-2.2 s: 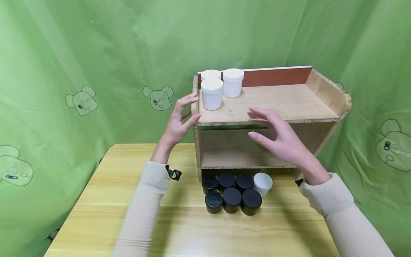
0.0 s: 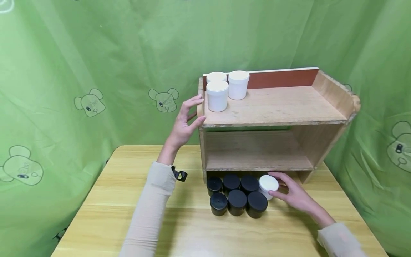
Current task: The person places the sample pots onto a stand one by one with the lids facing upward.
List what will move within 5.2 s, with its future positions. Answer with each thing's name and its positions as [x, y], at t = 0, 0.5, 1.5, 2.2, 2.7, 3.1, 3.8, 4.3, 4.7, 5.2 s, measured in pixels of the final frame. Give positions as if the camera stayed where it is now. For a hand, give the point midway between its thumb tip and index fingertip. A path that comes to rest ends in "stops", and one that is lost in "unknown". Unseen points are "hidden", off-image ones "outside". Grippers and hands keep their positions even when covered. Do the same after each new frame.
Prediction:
white lidded sample pot: [268, 186] [268, 187] [275, 182] [277, 174] [276, 166] [272, 158] [271, 141] [271, 124] [269, 115] [259, 99]
right hand: [278, 182] [278, 182] [285, 177] [288, 170] [287, 161] [285, 154] [288, 137] [288, 121] [285, 110] [273, 93]

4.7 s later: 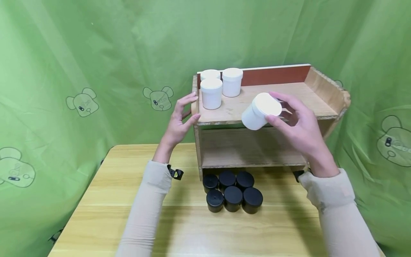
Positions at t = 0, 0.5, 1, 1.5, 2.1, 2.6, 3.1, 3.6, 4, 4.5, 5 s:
white lidded sample pot: [261, 111] [252, 97] [240, 89] [236, 87] [235, 91] stops
right hand: [278, 107] [266, 90] [252, 81] [248, 78] [247, 81] [247, 82] [246, 82] [246, 82] [246, 83] [250, 82] [260, 86]

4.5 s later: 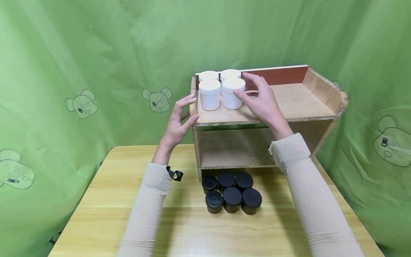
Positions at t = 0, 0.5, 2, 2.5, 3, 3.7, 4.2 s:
right hand: [248, 83] [258, 87] [265, 167] [262, 188] [261, 197] stops

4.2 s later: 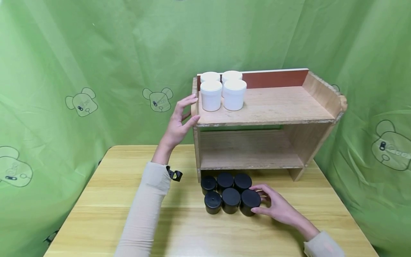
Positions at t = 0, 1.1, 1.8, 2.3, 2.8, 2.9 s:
black lidded sample pot: [250, 202] [254, 197] [259, 182] [262, 165] [269, 148] [270, 143]
right hand: [259, 198] [263, 192] [270, 177] [274, 162] [282, 145] [284, 141]

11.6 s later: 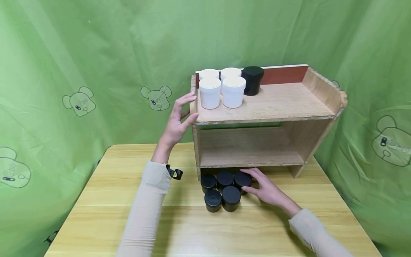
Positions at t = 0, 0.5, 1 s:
right hand: [250, 178] [252, 177] [258, 172]

